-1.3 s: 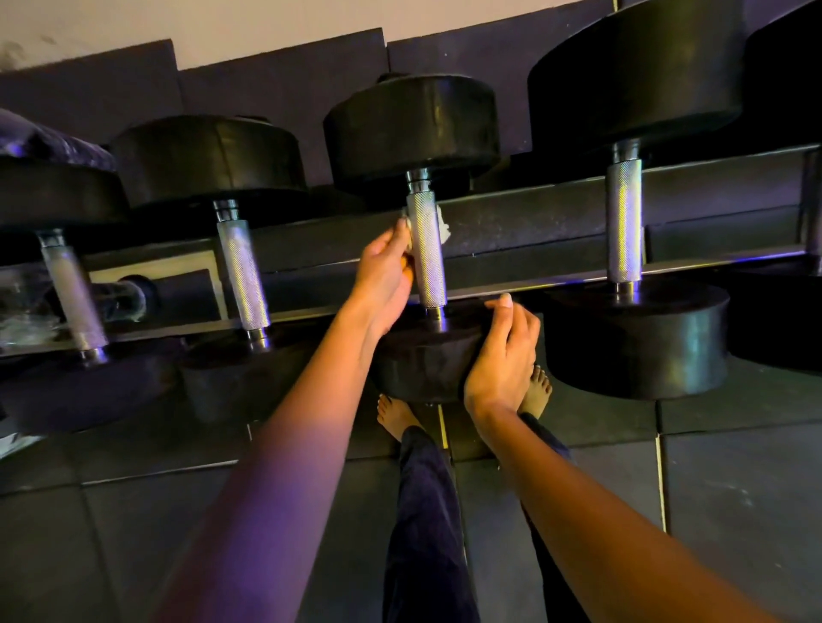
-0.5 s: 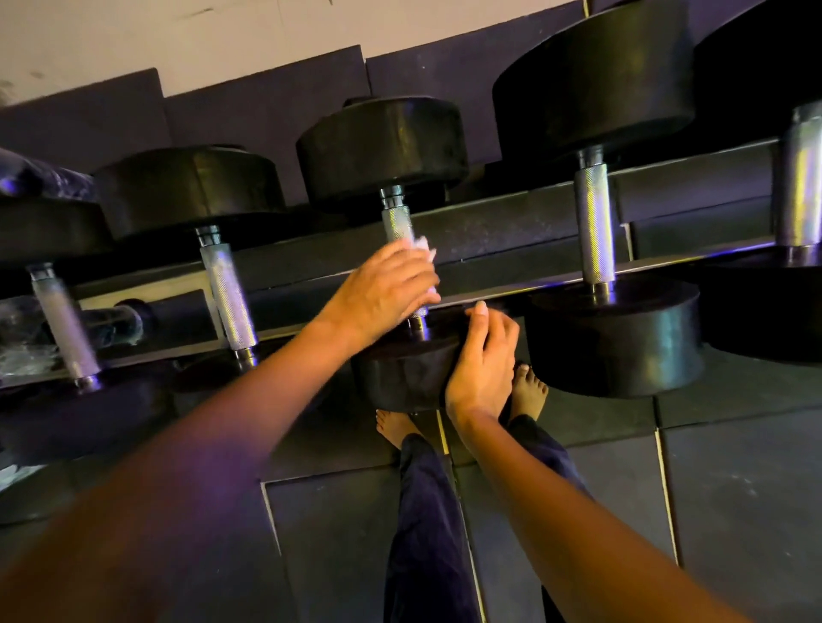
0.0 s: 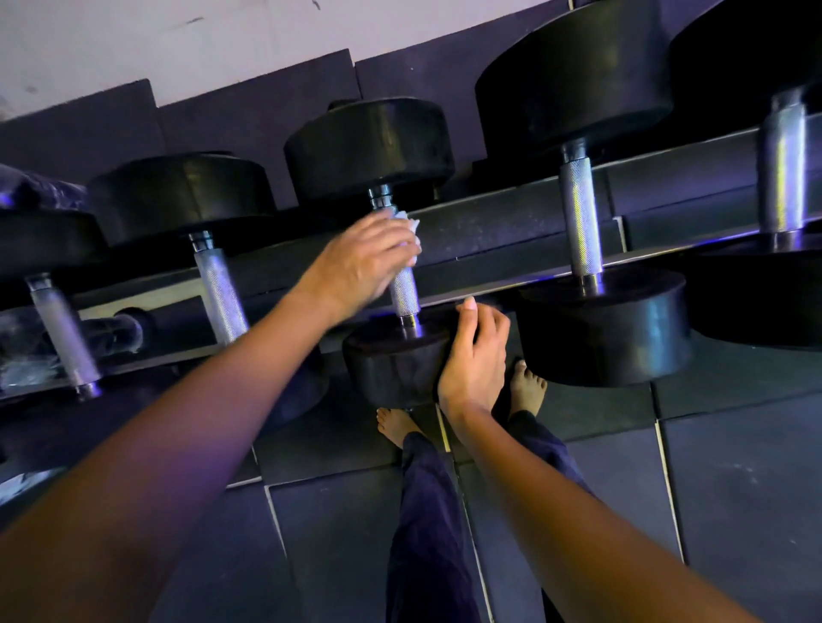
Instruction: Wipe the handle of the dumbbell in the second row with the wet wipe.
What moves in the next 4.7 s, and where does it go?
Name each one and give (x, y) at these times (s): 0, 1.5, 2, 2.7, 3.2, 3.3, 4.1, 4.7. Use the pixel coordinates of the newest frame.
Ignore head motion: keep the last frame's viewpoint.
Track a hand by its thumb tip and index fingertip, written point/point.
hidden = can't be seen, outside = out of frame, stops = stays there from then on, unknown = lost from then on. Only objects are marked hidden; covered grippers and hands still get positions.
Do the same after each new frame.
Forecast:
white wet wipe: (407, 224) (502, 303) (665, 260) (607, 266) (580, 269) (576, 268) (585, 206) (593, 154)
left hand: (414, 255)/(412, 251) (515, 298)/(507, 273) (668, 253)/(655, 232) (608, 272)/(610, 275) (583, 285)/(586, 276) (578, 283)/(583, 274) (556, 288)/(543, 256) (603, 188)/(592, 164)
right hand: (471, 305)/(458, 306) (594, 367)/(577, 362) (711, 304)/(682, 307) (674, 291)/(641, 265) stops

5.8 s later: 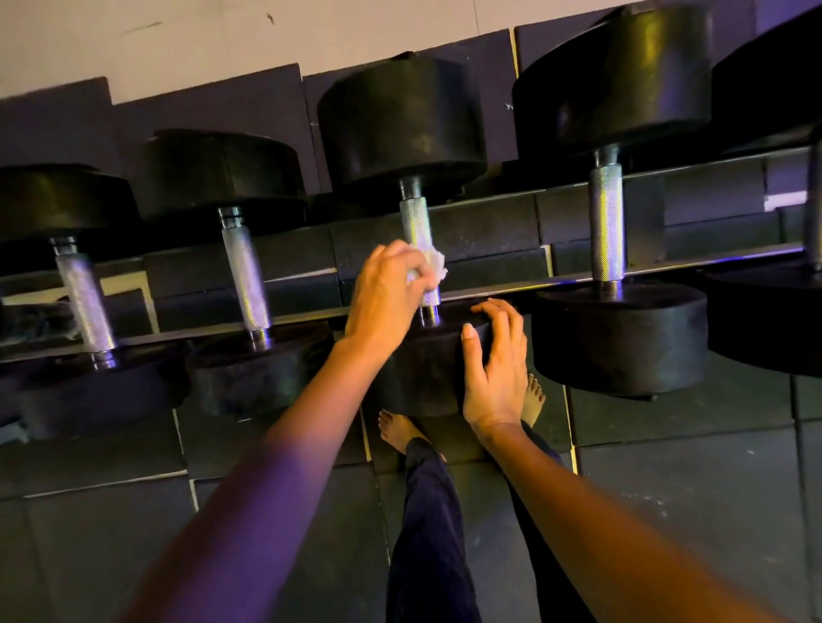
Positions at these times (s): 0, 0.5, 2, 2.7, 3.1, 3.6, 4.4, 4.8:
white wet wipe: (432, 267) (407, 227) hidden (434, 257) (401, 230) (404, 276) (428, 281) (541, 293)
left hand: (432, 277)/(429, 280) (412, 227)/(405, 209) (453, 280)/(434, 286) (408, 268)/(436, 246) (402, 235)/(398, 224) (405, 273)/(409, 262) (432, 284)/(428, 269) (551, 294)/(545, 272)
right hand: (470, 325)/(475, 302) (470, 326)/(475, 303) (469, 324)/(473, 303) (470, 324)/(472, 304) (468, 325)/(473, 304) (470, 325)/(472, 303) (490, 325)/(488, 310) (615, 321)/(597, 324)

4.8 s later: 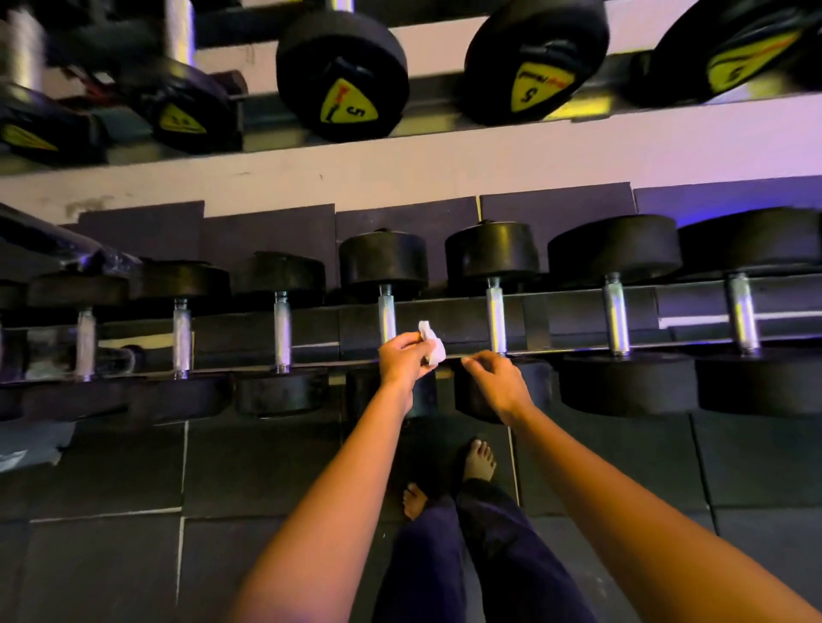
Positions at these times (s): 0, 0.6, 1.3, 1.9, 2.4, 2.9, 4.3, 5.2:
white wet wipe: (432, 344) (499, 349) (509, 332) (510, 347) (479, 349) (485, 348) (490, 288) (501, 327)
left hand: (435, 345)/(434, 335) (502, 350)/(501, 340) (507, 337)/(508, 331) (501, 348)/(510, 354) (477, 360)/(485, 352) (479, 356)/(485, 343) (489, 294)/(486, 288) (498, 332)/(492, 328)
right hand: (464, 360)/(463, 364) (521, 365)/(517, 367) (534, 356)/(530, 358) stops

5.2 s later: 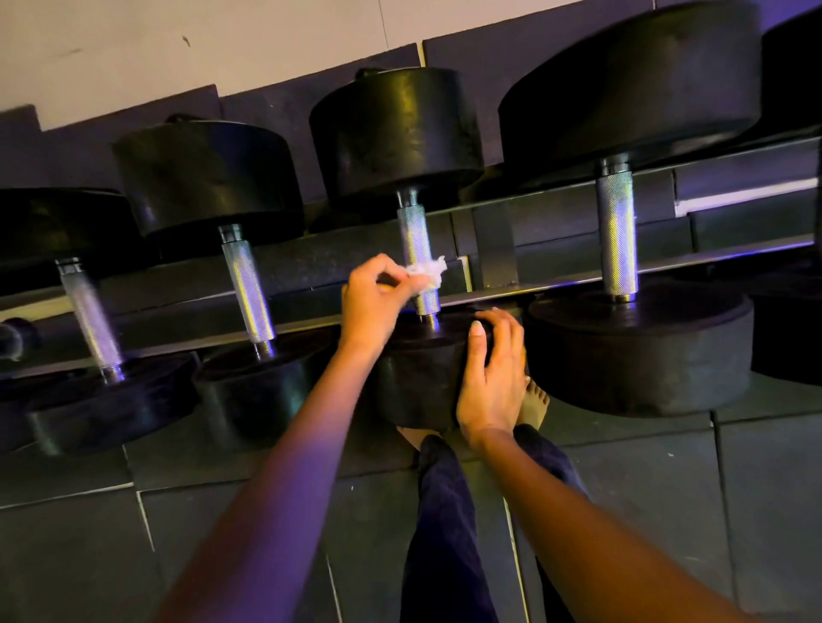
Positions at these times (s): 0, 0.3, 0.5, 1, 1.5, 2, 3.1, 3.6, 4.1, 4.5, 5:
white wet wipe: (428, 272) (413, 240) (395, 231) (402, 256) (426, 251) (441, 270) (404, 277) (407, 261) (405, 257) (403, 238) (415, 259)
left hand: (426, 280)/(411, 279) (415, 254)/(405, 253) (398, 240)/(402, 226) (406, 254)/(415, 260) (415, 259)/(415, 236) (446, 296)/(441, 286) (400, 279)/(407, 263) (412, 255)/(405, 246) (402, 259)/(416, 254) (395, 238)/(409, 230) (417, 266)/(409, 238)

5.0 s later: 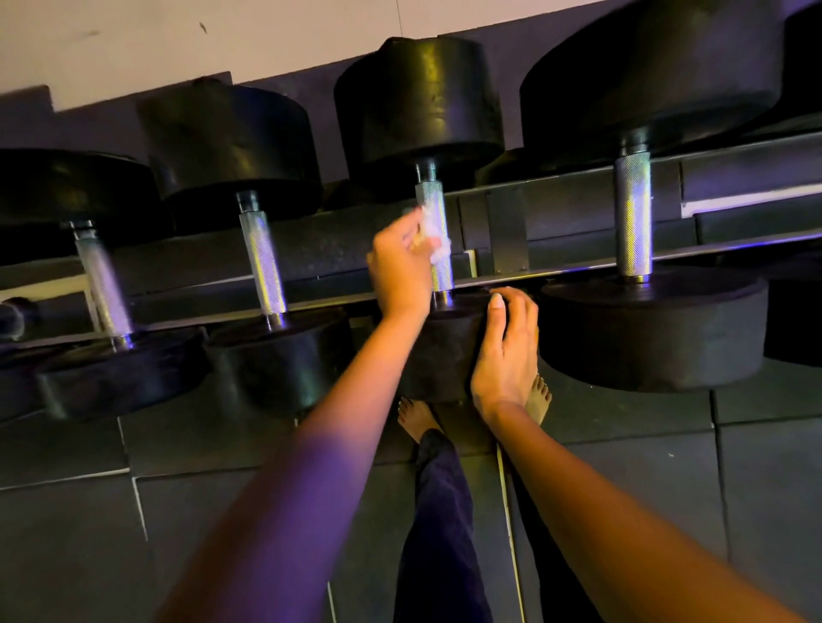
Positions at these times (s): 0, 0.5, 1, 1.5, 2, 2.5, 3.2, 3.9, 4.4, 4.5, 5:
white wet wipe: (430, 236) (439, 241) (441, 247) (467, 258) (697, 265) (642, 247) (652, 272) (652, 233) (618, 269) (607, 268) (611, 265)
left hand: (432, 243)/(424, 216) (441, 233)/(444, 233) (446, 242)/(436, 237) (457, 244)/(446, 245) (669, 253)/(687, 213) (636, 260)/(654, 246) (652, 263)/(648, 267) (642, 277)/(642, 280) (613, 282)/(619, 273) (592, 282)/(613, 269) (608, 283)/(620, 269)
right hand: (502, 301)/(488, 292) (499, 299)/(487, 295) (499, 299)/(488, 291) (532, 323)/(523, 321) (812, 307)/(757, 301) (710, 276)/(703, 260) (752, 278)/(708, 277) (761, 269)/(726, 281) stops

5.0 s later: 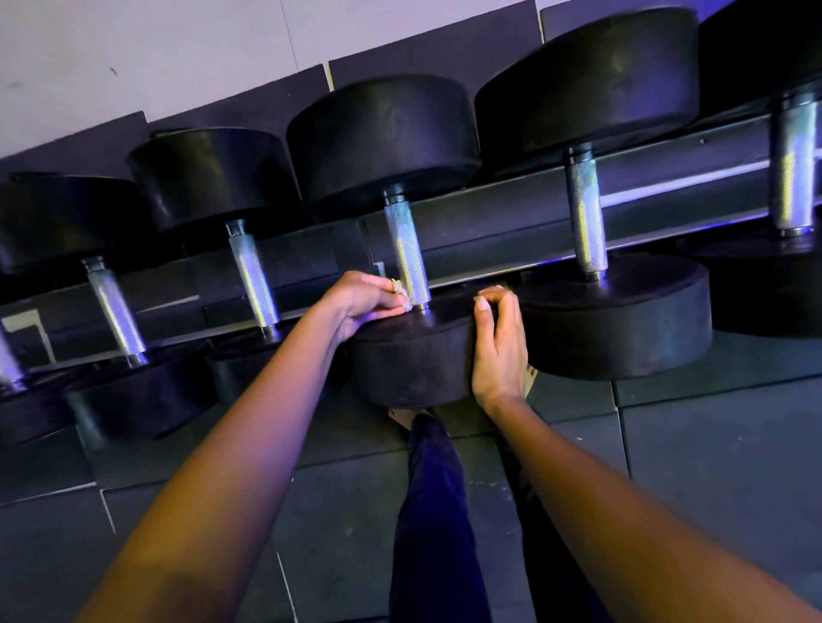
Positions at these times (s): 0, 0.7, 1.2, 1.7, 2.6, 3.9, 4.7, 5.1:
white wet wipe: (401, 294) (397, 202) (401, 202) (412, 207) (405, 230) (388, 233) (395, 226) (393, 249)
left hand: (402, 309)/(406, 298) (398, 216)/(391, 207) (402, 216)/(396, 213) (400, 219)/(396, 210) (399, 238)/(402, 220) (390, 233)/(384, 229) (429, 264)/(428, 249) (439, 287)/(428, 291)

